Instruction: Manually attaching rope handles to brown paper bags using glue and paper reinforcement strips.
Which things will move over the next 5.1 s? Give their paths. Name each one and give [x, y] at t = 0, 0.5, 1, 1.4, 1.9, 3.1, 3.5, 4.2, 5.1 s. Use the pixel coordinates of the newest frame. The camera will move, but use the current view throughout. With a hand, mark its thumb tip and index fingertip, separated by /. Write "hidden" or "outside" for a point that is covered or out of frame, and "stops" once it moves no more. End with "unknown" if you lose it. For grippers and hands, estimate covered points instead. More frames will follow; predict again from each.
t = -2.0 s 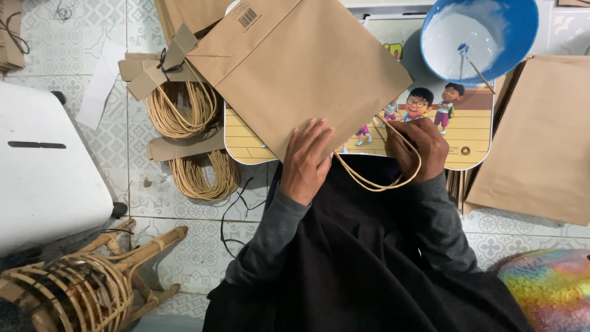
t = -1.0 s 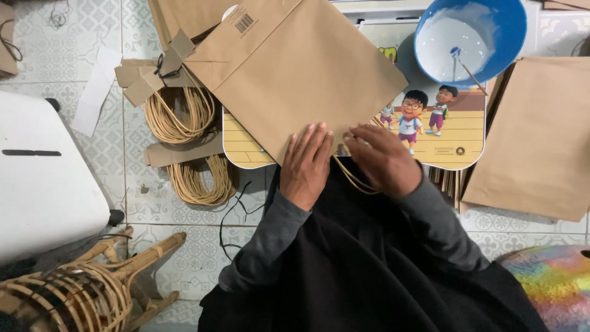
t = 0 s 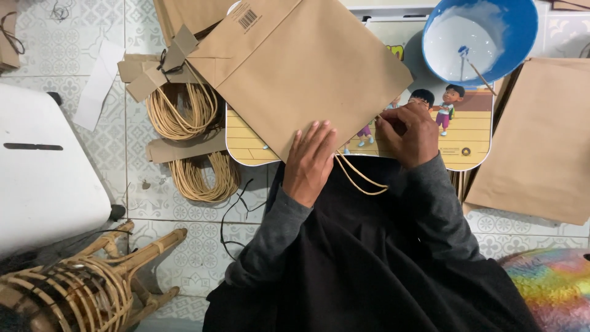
brown paper bag with rope handles: [300, 72] [299, 73] [298, 74] [299, 74] [301, 74] [305, 67] [301, 68] [299, 72] [311, 95]
left hand: [331, 152]/[335, 130] [328, 151]/[332, 129] [329, 152]/[332, 129] [329, 152]/[333, 130] [331, 155]/[334, 131] [343, 158]/[339, 127] [328, 150]/[336, 127] [328, 153]/[334, 128] [298, 192]/[270, 205]
right hand: [380, 123]/[385, 116] [380, 127]/[385, 120] [376, 122]/[383, 121] [377, 120]/[384, 118] [390, 129]/[392, 113] [362, 117]/[365, 93] [356, 126]/[357, 103] [336, 137]/[339, 116] [404, 158]/[401, 124]

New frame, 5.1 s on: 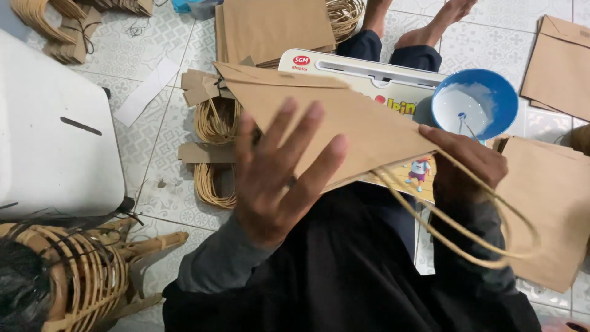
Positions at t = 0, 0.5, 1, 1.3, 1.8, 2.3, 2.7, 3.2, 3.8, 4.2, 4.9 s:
brown paper bag with rope handles: [336, 124] [302, 148] [307, 143] [304, 139] [301, 152] outside [287, 21] stops
plain brown paper bag: [546, 210] [546, 210] [546, 210] [546, 210] [546, 210] [546, 210] [546, 210] [546, 210] [535, 189] [585, 191] [387, 120]
left hand: [342, 167]/[335, 154] [372, 194]/[369, 168] [384, 147]/[379, 120] [385, 123]/[368, 96] [216, 189]/[212, 169] [203, 31]/[192, 14] [260, 69]/[242, 45] [459, 227]/[478, 218] [478, 222]/[476, 196] [518, 225]/[570, 203] [283, 178]/[267, 145]
right hand: [420, 164]/[421, 135] [365, 187]/[360, 190] [364, 185]/[361, 193] [360, 189]/[360, 185] [368, 203]/[366, 191] [358, 17]/[360, 3] [379, 54]/[383, 43] [512, 218]/[516, 208] [549, 246]/[572, 252] [559, 256]/[565, 261] [449, 185]/[453, 174]

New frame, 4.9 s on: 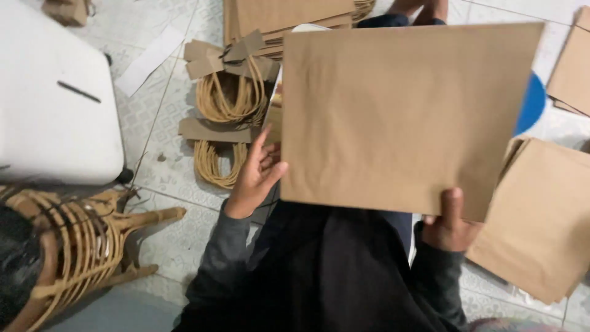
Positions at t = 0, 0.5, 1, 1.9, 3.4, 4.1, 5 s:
plain brown paper bag: [401, 120] [345, 117] [349, 124] stops
rope handle with paper strip: hidden hidden hidden hidden [232, 134] [357, 139] [359, 147]
rope handle with paper strip: hidden hidden hidden hidden [258, 128] [389, 169] [389, 169]
left hand: [283, 168]/[271, 131] [268, 156]/[247, 131] [204, 149]/[193, 143] [195, 150]/[192, 147] [214, 134]/[211, 128] [363, 179]/[363, 157] [357, 196]/[342, 167]
right hand: [459, 197]/[464, 185] [398, 202]/[423, 176] [305, 216]/[300, 196] [232, 184]/[224, 152] [263, 240]/[240, 215] [491, 158]/[514, 142] [516, 145]/[522, 143]

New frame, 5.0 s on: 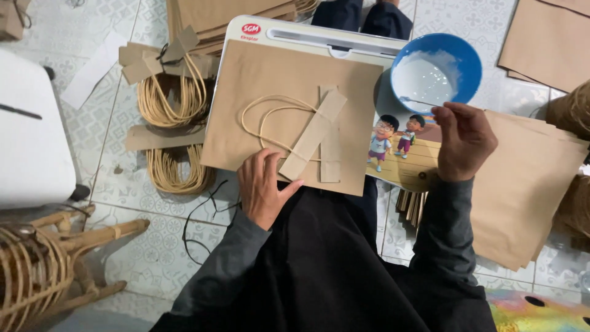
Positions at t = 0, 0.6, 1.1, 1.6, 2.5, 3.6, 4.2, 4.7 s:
rope handle with paper strip: [295, 131] [314, 125] [315, 128] stops
thin glue brush: [424, 102] [347, 152] [366, 143] [373, 147] [319, 170] [326, 162] [309, 175] [301, 182]
right hand: [442, 110]/[447, 107] [360, 165]/[365, 165] [371, 154]/[372, 156] [383, 158]/[383, 158] [320, 186]/[321, 187] [339, 172]/[339, 173] [326, 182]/[328, 182] [312, 192]/[314, 192]

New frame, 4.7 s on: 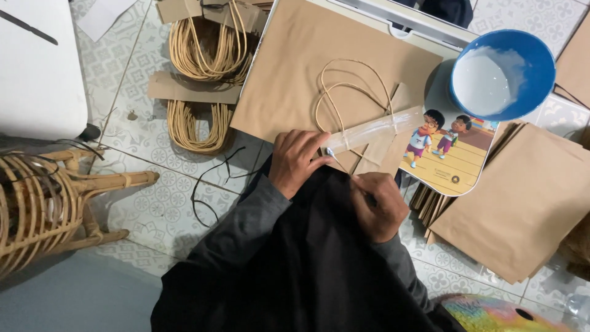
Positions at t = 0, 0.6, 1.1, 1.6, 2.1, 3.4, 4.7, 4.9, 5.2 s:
plain brown paper bag: [336, 85] [336, 85] [336, 85] [336, 85] [336, 85] [348, 67] [354, 57] stops
rope handle with paper strip: [363, 113] [363, 114] [362, 113] [362, 115] [433, 158] [506, 221] [368, 149] stops
rope handle with paper strip: [371, 138] [371, 138] [371, 138] [371, 138] [371, 138] [353, 99] [343, 87] stops
thin glue brush: [342, 166] [366, 150] [358, 156] [447, 138] [510, 109] stops
left hand: [335, 159]/[330, 132] [335, 161]/[329, 128] [335, 160]/[330, 128] [335, 160]/[330, 134] [355, 188]/[360, 158] [339, 175]/[353, 125] [343, 120]/[345, 119] stops
right hand: [352, 179]/[355, 179] [382, 160]/[382, 161] [366, 175]/[369, 174] [461, 149]/[464, 150] [502, 142]/[543, 125] [509, 214]/[523, 210] [400, 155]/[401, 149] [393, 153]/[397, 145] [393, 152]/[395, 142]

